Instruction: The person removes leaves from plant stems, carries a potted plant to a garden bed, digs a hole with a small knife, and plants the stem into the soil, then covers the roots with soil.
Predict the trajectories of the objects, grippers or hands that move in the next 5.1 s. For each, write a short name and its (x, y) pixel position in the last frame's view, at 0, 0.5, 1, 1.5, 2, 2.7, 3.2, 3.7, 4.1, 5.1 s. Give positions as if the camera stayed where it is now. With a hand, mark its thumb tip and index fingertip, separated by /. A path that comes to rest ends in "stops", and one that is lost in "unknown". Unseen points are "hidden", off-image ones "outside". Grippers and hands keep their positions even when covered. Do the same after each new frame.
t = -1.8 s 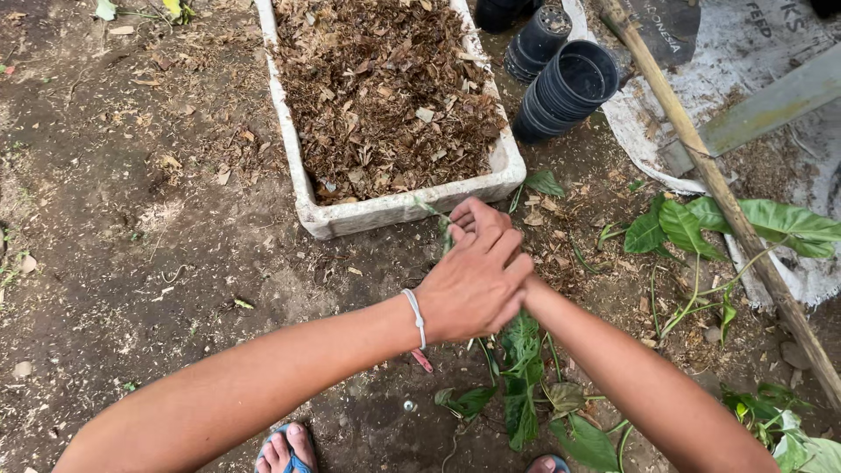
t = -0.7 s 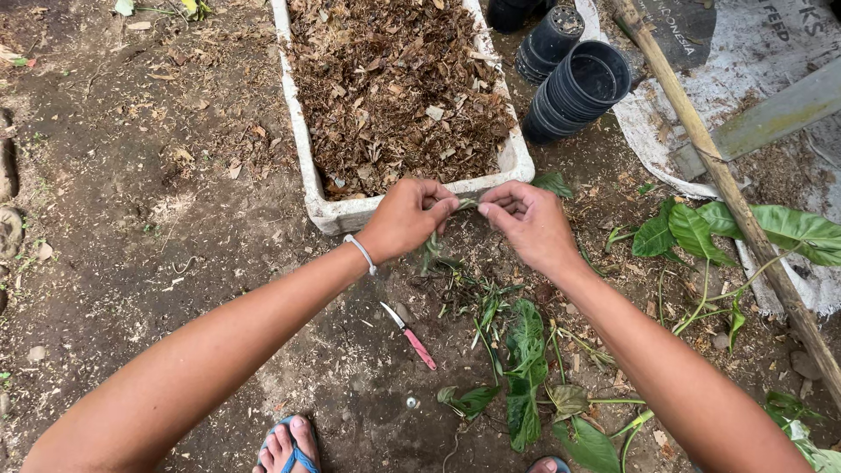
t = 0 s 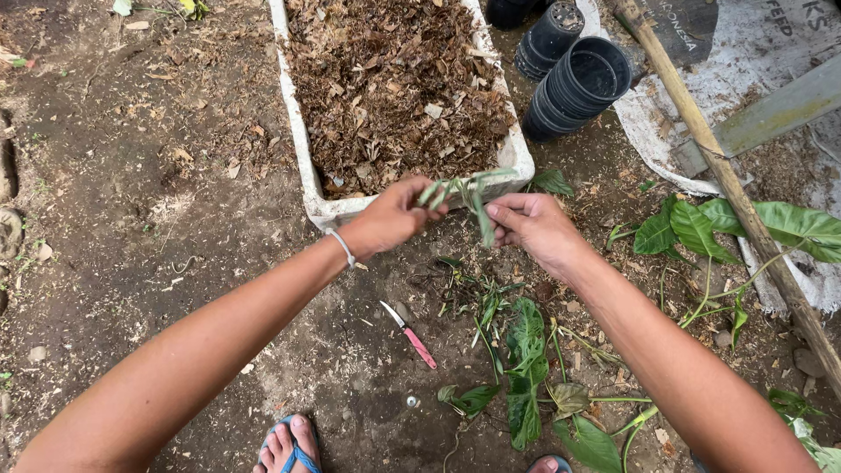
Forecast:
bunch of green plant cuttings: (463, 192) (406, 196) (418, 207) (451, 231) (437, 200) (441, 193) (409, 176) (409, 186) (399, 194) (426, 203)
left hand: (430, 211)/(453, 198) (412, 204)/(411, 215) (422, 234)/(419, 234) (446, 262)/(435, 253) (441, 232)/(424, 225) (441, 220)/(440, 214) (417, 205)/(421, 207) (421, 206)/(417, 218) (409, 212)/(408, 224) (453, 224)/(454, 230)
right hand: (491, 213)/(481, 214) (487, 260)/(486, 270) (481, 254)/(481, 258) (465, 248)/(466, 251) (465, 236)/(460, 227) (455, 232)/(458, 231) (538, 210)/(552, 206) (486, 290)/(458, 280) (527, 237)/(520, 237) (522, 188)/(518, 182)

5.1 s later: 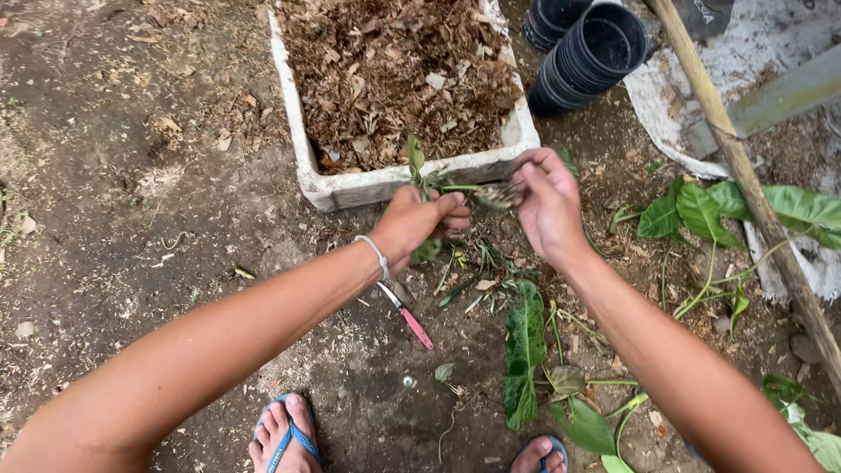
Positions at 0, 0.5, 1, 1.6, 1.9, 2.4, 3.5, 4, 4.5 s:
bunch of green plant cuttings: (426, 180) (432, 102) (383, 110) (447, 116) (400, 111) (418, 126) (445, 168) (441, 157) (425, 133)
left hand: (454, 202)/(455, 209) (451, 154)/(440, 139) (414, 123)/(420, 128) (448, 150)/(453, 138) (408, 143)/(405, 141) (423, 154)/(422, 150) (449, 211)/(449, 206) (446, 188)/(446, 197) (428, 167)/(434, 167)
right hand: (527, 166)/(522, 160) (505, 182)/(523, 142) (485, 181)/(498, 171) (479, 197)/(476, 193) (492, 253)/(487, 236) (472, 250)/(488, 234) (466, 209)/(469, 212) (456, 210)/(453, 205) (479, 195)/(478, 196)

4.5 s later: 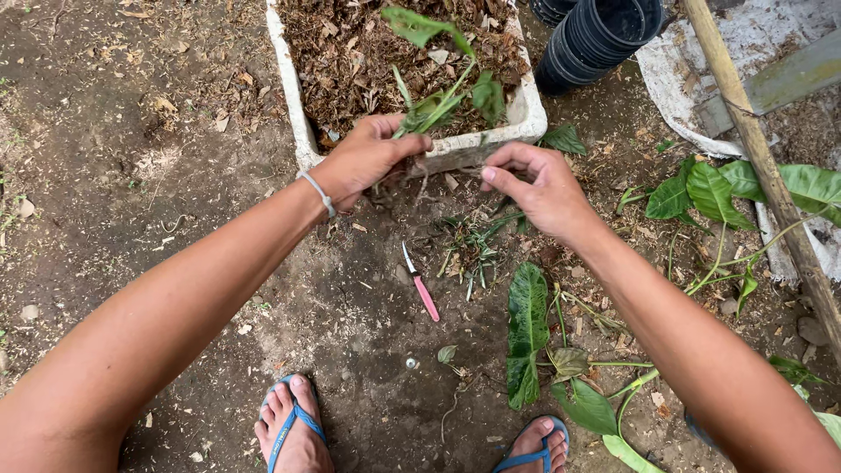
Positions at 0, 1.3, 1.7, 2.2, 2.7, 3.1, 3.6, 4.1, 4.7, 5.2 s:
bunch of green plant cuttings: (427, 110) (468, 147) (469, 147) (473, 151) (425, 120) (423, 123) (438, 134) (438, 115) (394, 105) (401, 116)
left hand: (430, 145)/(436, 146) (469, 180)/(466, 182) (448, 184)/(452, 181) (468, 198)/(469, 188) (430, 149)/(438, 161) (429, 156)/(430, 174) (450, 176)/(448, 162) (455, 149)/(430, 149) (407, 135)/(403, 129) (420, 147)/(411, 141)
right hand: (483, 175)/(482, 176) (482, 181)/(476, 179) (521, 162)/(515, 152) (520, 149)/(518, 129) (495, 220)/(501, 231) (492, 243)/(494, 230) (484, 182)/(497, 143) (500, 149)/(506, 134) (458, 258)/(474, 262) (487, 247)/(479, 252)

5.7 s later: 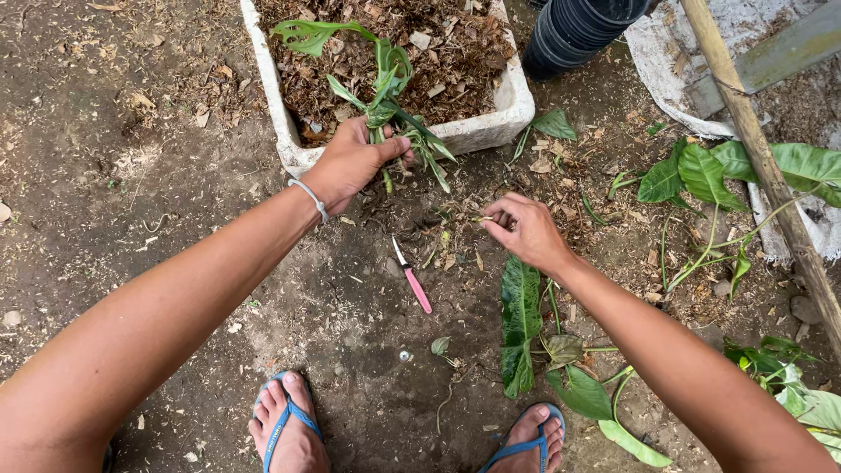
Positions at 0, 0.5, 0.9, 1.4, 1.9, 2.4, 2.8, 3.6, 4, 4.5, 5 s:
bunch of green plant cuttings: (389, 108) (401, 119) (422, 132) (453, 148) (443, 148) (437, 153) (427, 166) (427, 127) (399, 126) (336, 165) (410, 182)
black pot with leafy plant: (775, 384) (775, 384) (775, 384) (775, 384) (775, 384) (775, 384) (775, 384) (775, 384) (775, 384) (812, 385) (796, 398)
left hand: (407, 142)/(399, 138) (423, 167)/(417, 146) (437, 172)/(439, 151) (474, 208)/(446, 189) (461, 210)/(438, 188) (436, 207)/(434, 197) (421, 208)/(424, 206) (428, 175)/(435, 167) (397, 174)/(405, 169) (340, 207)/(336, 213) (397, 221)/(389, 225)
right hand: (486, 226)/(487, 221) (477, 218)/(477, 211) (475, 206)/(482, 183) (483, 193)/(487, 176) (473, 202)/(477, 179) (465, 217)/(459, 199) (526, 352)/(525, 348) (763, 450)/(734, 445) (789, 443)/(745, 426) (808, 403)/(760, 395) (728, 421)/(742, 414)

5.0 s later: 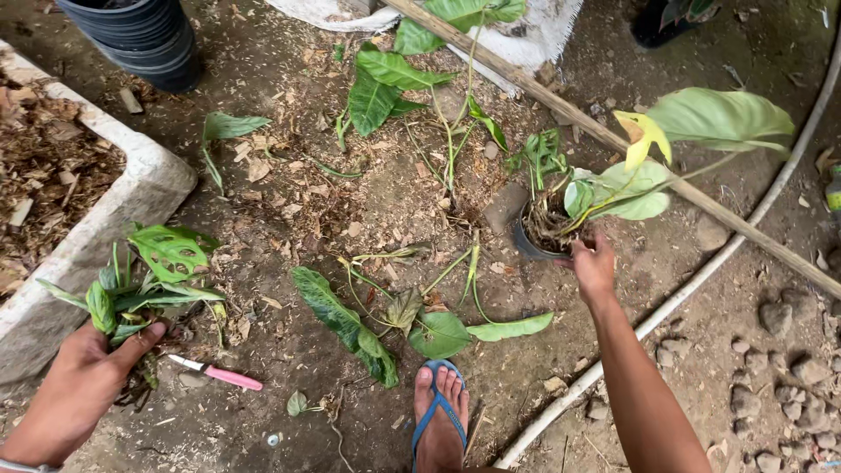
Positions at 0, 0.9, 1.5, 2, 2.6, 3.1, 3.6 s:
bunch of green plant cuttings: (134, 289) outside outside outside outside outside outside
small pink-handled knife: (215, 373) (215, 373) (215, 373) (215, 373) (215, 373) (202, 364) (413, 260)
black pot with leafy plant: (548, 229) (98, 218) outside (4, 316) outside outside outside
left hand: (154, 335)/(154, 343) outside outside outside outside outside outside
right hand: (576, 239)/(584, 223) (120, 188)/(112, 145) outside (245, 156)/(251, 150) (289, 174)/(288, 156) (223, 362)/(236, 349) (403, 270)/(414, 272)

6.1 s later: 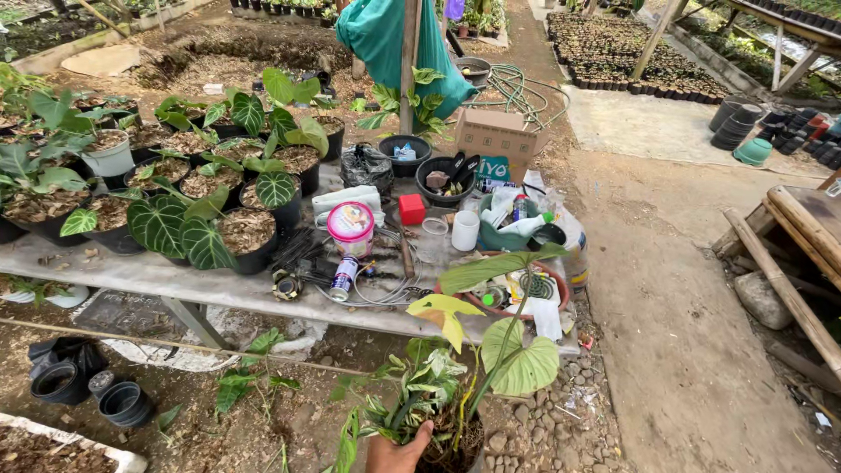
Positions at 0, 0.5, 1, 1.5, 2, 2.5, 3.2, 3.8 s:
bunch of green plant cuttings: (410, 392) (506, 348) (597, 322) (663, 324) (709, 276) (695, 277) (715, 382) (768, 464)
small pink-handled knife: hidden hidden hidden (795, 376) (831, 333) (793, 314) (744, 290) (769, 334)
black pot with leafy plant: (451, 444) (549, 396) (647, 361) (713, 354) (759, 306) (737, 299) (737, 369) (774, 429)
thin stem with wilted leaf: hidden hidden hidden (761, 368) (794, 326) (772, 302) (779, 304) (838, 351)
left hand: (428, 425)/(420, 405) (529, 376)/(513, 362) (627, 342)/(601, 330) (695, 338)/(672, 338) (741, 291)/(720, 291) (726, 288)/(701, 294) (722, 365)/(703, 379) (770, 435)/(754, 453)

